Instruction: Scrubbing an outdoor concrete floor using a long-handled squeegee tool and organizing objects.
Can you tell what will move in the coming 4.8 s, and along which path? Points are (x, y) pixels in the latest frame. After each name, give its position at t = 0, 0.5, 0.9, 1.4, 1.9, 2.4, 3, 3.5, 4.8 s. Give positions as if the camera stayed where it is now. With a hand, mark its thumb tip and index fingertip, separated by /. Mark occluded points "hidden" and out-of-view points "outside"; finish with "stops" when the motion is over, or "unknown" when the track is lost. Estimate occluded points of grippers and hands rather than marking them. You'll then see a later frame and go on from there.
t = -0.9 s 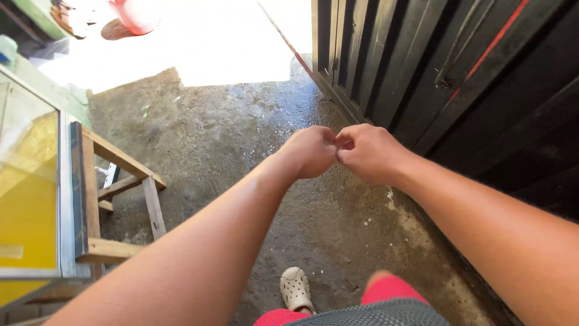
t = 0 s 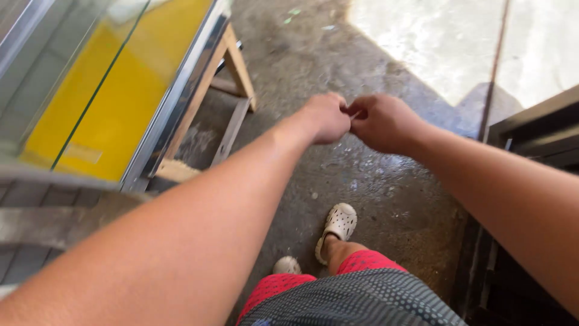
long-handled squeegee with white grip: (240, 45) (240, 45) (240, 45) (240, 45) (240, 45) outside outside outside outside
left hand: (347, 119)/(346, 113) (322, 86)/(323, 77) outside outside outside outside outside outside outside
right hand: (351, 122)/(347, 112) (328, 80)/(331, 80) outside outside outside outside outside outside outside

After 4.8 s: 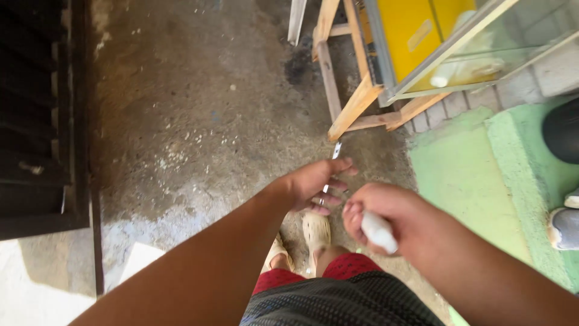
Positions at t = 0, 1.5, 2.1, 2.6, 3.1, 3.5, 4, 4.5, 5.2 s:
long-handled squeegee with white grip: (348, 204) (263, 127) (150, 292) outside outside outside outside outside outside
left hand: (349, 161)/(360, 171) (205, 223)/(212, 222) (91, 324)/(119, 310) outside outside outside outside outside outside
right hand: (348, 206)/(352, 206) (275, 147)/(279, 151) outside outside outside outside outside outside outside

